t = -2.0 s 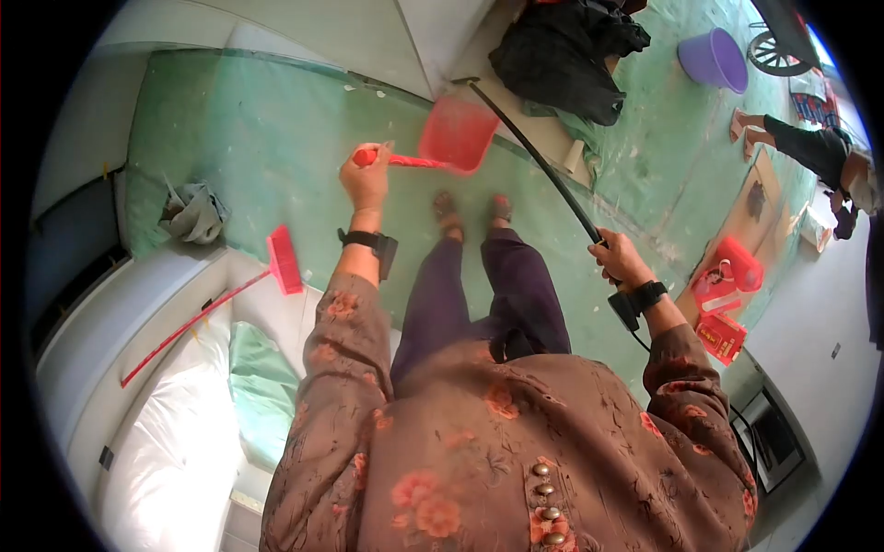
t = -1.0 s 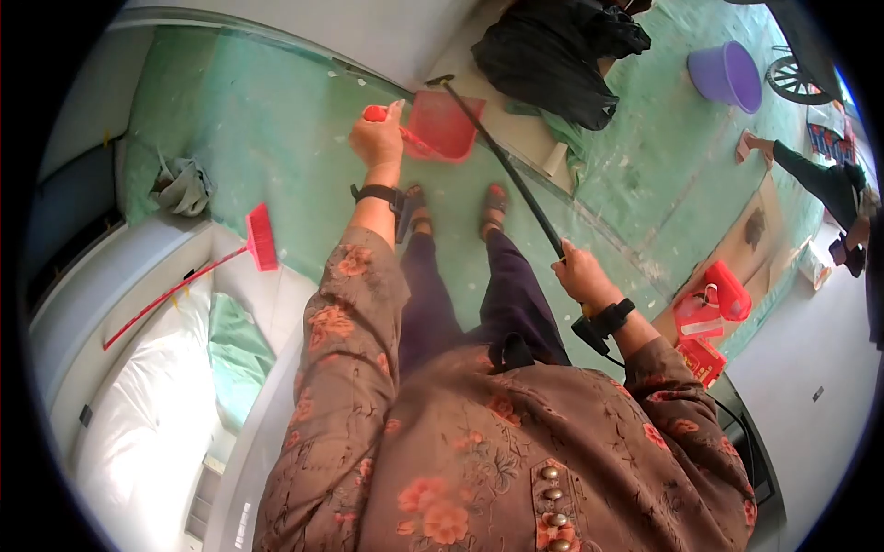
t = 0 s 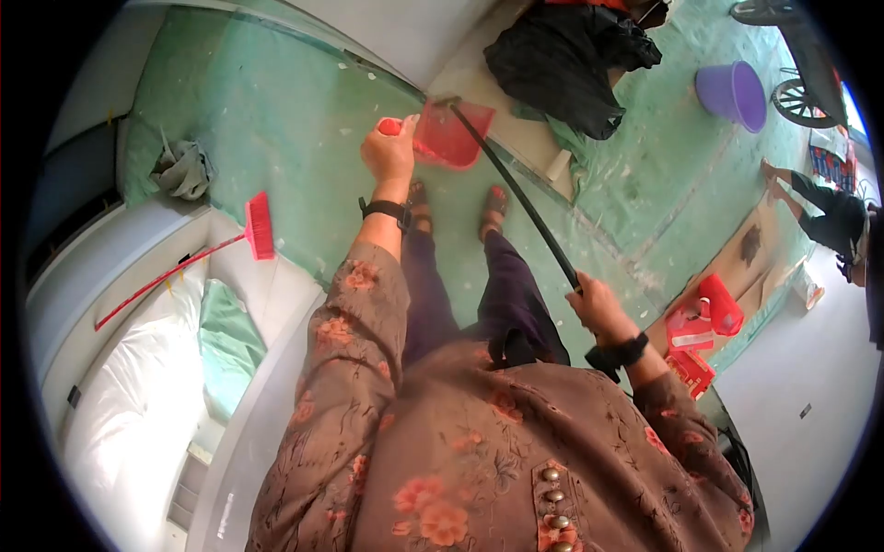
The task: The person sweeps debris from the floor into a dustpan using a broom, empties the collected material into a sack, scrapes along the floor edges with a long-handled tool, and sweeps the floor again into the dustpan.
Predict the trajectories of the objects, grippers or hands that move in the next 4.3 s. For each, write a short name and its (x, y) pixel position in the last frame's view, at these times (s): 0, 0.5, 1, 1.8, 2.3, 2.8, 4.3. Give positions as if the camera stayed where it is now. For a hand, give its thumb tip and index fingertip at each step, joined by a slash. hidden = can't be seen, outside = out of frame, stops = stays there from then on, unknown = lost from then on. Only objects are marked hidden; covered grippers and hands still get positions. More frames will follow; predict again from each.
red long-handled dustpan: (449, 138) (449, 142) (420, 156) (285, 204) (285, 216) (277, 222) (214, 168)
black long-handled scraper: (517, 190) (519, 179) (517, 218) (343, 147) (321, 178) (307, 181) (241, 111)
left hand: (413, 115)/(402, 128) (413, 131)/(405, 141) (355, 203)/(351, 204) (247, 273)/(249, 272) (243, 281)/(246, 280) (240, 284)/(242, 283) (187, 226)/(189, 227)
right hand: (570, 292)/(575, 286) (570, 270)/(575, 268) (597, 325)/(594, 306) (399, 218)/(408, 224) (365, 233)/(374, 239) (351, 236)/(362, 241) (269, 160)/(279, 165)

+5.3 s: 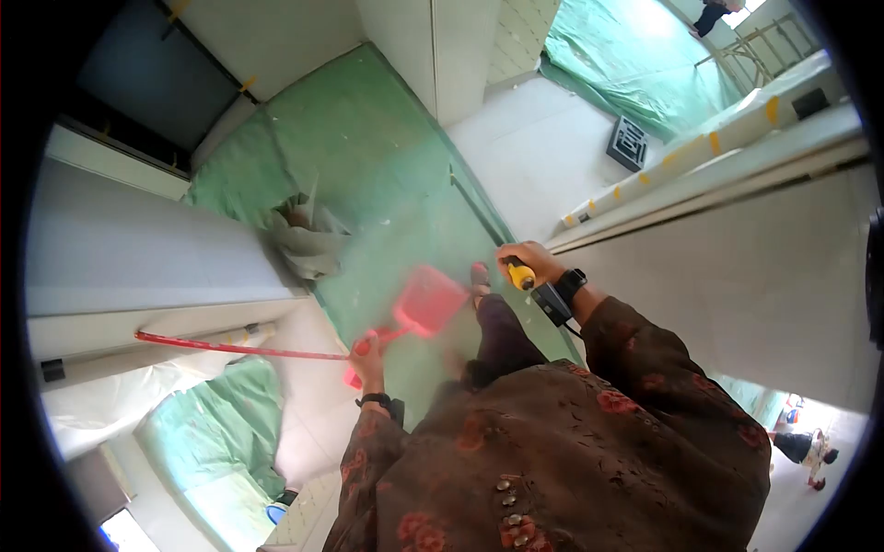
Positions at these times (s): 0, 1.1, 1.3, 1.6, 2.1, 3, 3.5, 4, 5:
red long-handled dustpan: (430, 302) (410, 202) (413, 203) (419, 205) (427, 204) (397, 207) (347, 245) (302, 248) (360, 254)
black long-handled scraper: (486, 224) (492, 180) (522, 191) (561, 188) (589, 191) (544, 184) (604, 181) stops
red broom: (251, 351) (251, 351) (251, 351) (251, 351) (251, 351) (251, 351) (251, 351) (251, 351) (182, 262)
left hand: (376, 334)/(373, 335) (339, 230)/(338, 233) (340, 225)/(338, 227) (350, 222)/(346, 223) (351, 223)/(348, 224) (348, 244)/(345, 247) (322, 281)/(321, 284) (279, 329)/(269, 330) (204, 229)/(207, 234)
right hand: (505, 267)/(506, 264) (544, 170)/(541, 172) (583, 181)/(577, 182) (625, 180)/(620, 180) (659, 167)/(661, 172) (552, 158)/(549, 158) (406, 219)/(407, 213) (311, 270)/(315, 272) (407, 274)/(408, 276)

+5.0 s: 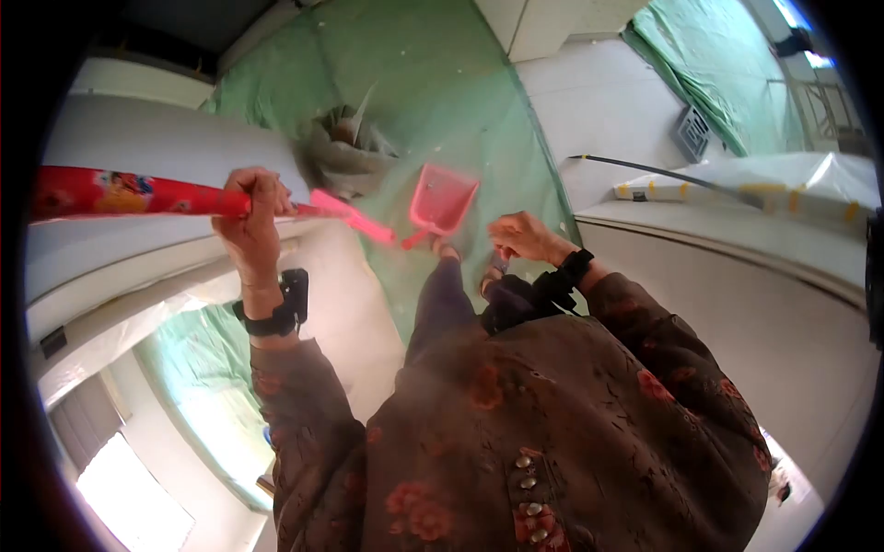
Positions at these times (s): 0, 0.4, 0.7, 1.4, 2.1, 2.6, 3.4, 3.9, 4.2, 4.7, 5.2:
red long-handled dustpan: (442, 201) (513, 248) (493, 237) (466, 222) (532, 293) (568, 320) (587, 327) (605, 351) (609, 363) stops
red broom: (221, 203) (334, 149) (462, 239) (561, 396) (543, 460) (584, 442) (571, 413) (605, 396) (606, 409) (607, 403) (594, 382)
left hand: (267, 170)/(270, 176) (488, 136)/(482, 143) (564, 261)/(560, 255) (426, 251)/(423, 229) (503, 280)/(499, 273) (541, 309)/(540, 298) (567, 319)/(566, 313) (580, 352)/(581, 347) (583, 361)/(584, 358) stops
right hand: (495, 235)/(492, 236) (546, 247)/(532, 250) (546, 210)/(522, 230) (582, 382)/(575, 385) (557, 509)/(551, 506) (578, 497)/(574, 495) (566, 455)/(558, 458) (598, 443)/(591, 447) (600, 458)/(593, 462) (600, 451)/(592, 455) (584, 426)/(576, 429)

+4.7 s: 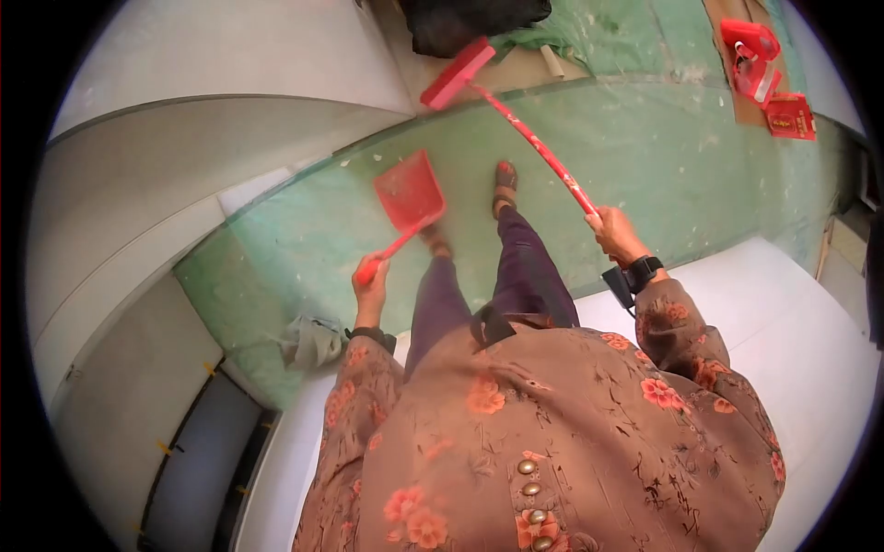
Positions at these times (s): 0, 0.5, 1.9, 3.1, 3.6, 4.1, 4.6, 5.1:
red long-handled dustpan: (410, 193) (411, 199) (402, 211) (456, 141) (521, 117) (513, 118) (478, 131) (450, 148)
red broom: (536, 142) (502, 156) (552, 169) (618, 170) (585, 181) (597, 154) (552, 191) (510, 209)
left hand: (385, 260)/(383, 255) (387, 264)/(385, 258) (373, 271)/(371, 265) (418, 179)/(418, 173) (497, 143)/(500, 140) (468, 137)/(471, 134) (443, 148)/(446, 147) (427, 160)/(430, 158)
right hand: (583, 210)/(591, 219) (534, 220)/(542, 226) (586, 245)/(597, 246) (621, 248)/(617, 262) (592, 258)/(591, 272) (594, 232)/(592, 246) (557, 278)/(556, 293) (529, 289)/(531, 308)

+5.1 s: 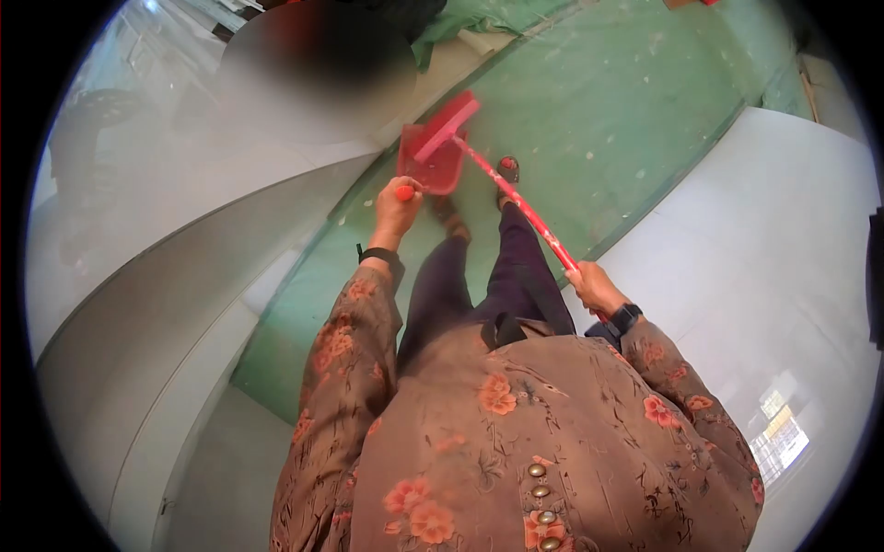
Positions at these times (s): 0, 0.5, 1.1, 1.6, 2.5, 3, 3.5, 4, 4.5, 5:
red long-handled dustpan: (431, 166) (453, 148) (486, 147) (557, 83) (615, 32) (592, 20) (588, 28) (584, 32) (602, 48) (608, 37)
red broom: (515, 196) (518, 146) (629, 145) (679, 68) (667, 32) (664, 44) (656, 41) (678, 56) (724, 79) (724, 76)
left hand: (416, 187)/(418, 183) (427, 192)/(428, 187) (453, 187)/(456, 180) (513, 129)/(517, 123) (580, 70)/(588, 61) (556, 59)/(563, 50) (545, 64)/(552, 55) (540, 72)/(546, 63) (576, 97)/(573, 91) (605, 104)/(604, 96)
right hand: (568, 264)/(577, 280) (557, 207)/(564, 219) (658, 233)/(654, 246) (695, 134)/(691, 142) (710, 96)/(703, 93) (713, 102)/(708, 106) (707, 100)/(700, 99) (743, 117)/(734, 110) (777, 129)/(769, 118) (760, 95)/(755, 91)

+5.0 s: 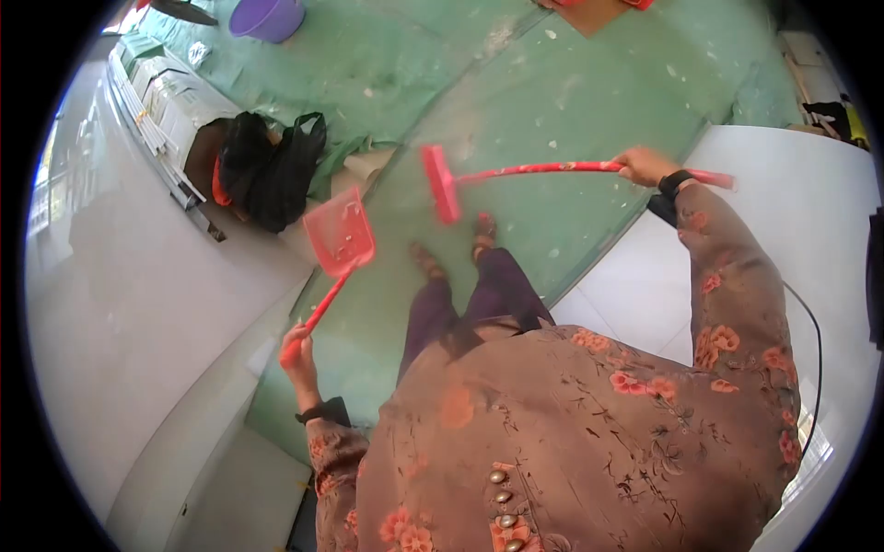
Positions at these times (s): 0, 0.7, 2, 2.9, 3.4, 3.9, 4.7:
red long-handled dustpan: (340, 233) (368, 187) (456, 150) (431, 202) (426, 213) (418, 219) (415, 227)
red broom: (552, 167) (524, 59) (557, 135) (504, 248) (535, 238) (509, 250) (508, 259)
left hand: (306, 333)/(304, 328) (323, 278)/(323, 270) (418, 225)/(423, 214) (420, 232)/(422, 227) (408, 250)/(410, 246) (399, 258)/(402, 253) (396, 269)/(399, 264)
right hand: (621, 170)/(617, 164) (554, 103)/(551, 103) (615, 207)/(612, 196) (557, 330)/(553, 314) (567, 320)/(566, 303) (561, 335)/(561, 316) (558, 348)/(558, 338)

